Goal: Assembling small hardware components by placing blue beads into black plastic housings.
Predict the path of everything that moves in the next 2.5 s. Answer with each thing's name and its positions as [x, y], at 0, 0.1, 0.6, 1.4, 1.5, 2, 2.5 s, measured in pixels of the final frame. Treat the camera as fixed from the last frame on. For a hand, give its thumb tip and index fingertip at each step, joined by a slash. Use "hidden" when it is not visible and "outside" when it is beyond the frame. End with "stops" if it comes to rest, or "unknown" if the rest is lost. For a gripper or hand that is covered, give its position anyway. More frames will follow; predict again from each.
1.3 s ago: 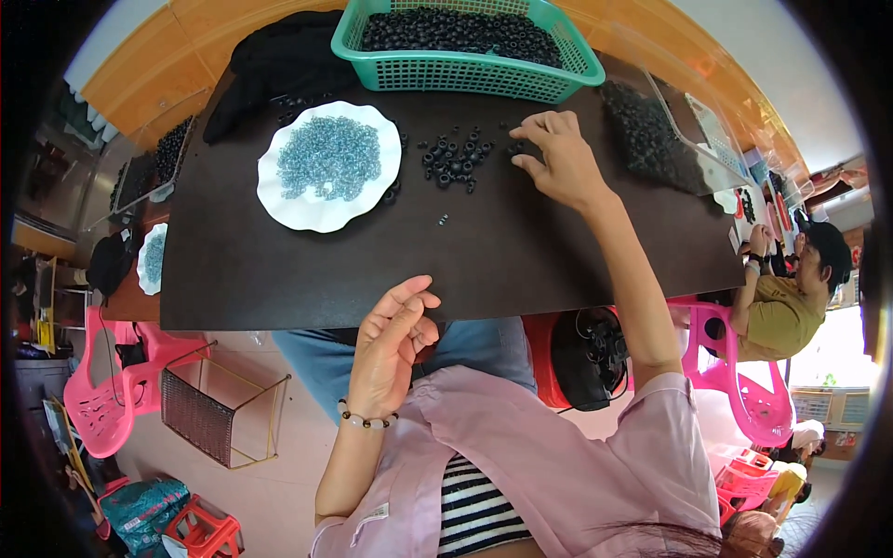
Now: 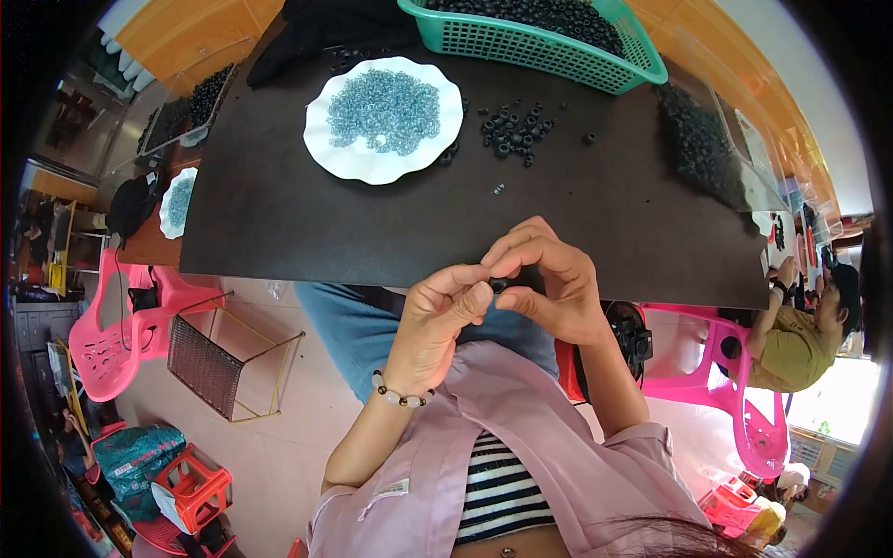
round black plastic housing: [498, 285] [496, 285] [491, 285] [487, 297] [488, 301] [482, 304] [464, 298]
left hand: [479, 286]/[492, 274] [477, 288]/[491, 277] [470, 284]/[487, 276] [469, 287]/[487, 264] [474, 292]/[487, 265] [457, 296]/[489, 287] [443, 295]/[473, 293]
right hand: [496, 306]/[499, 275] [492, 308]/[498, 275] [493, 304]/[494, 276] [490, 313]/[487, 281] [490, 318]/[486, 287] [489, 313]/[491, 293] [497, 307]/[492, 278]

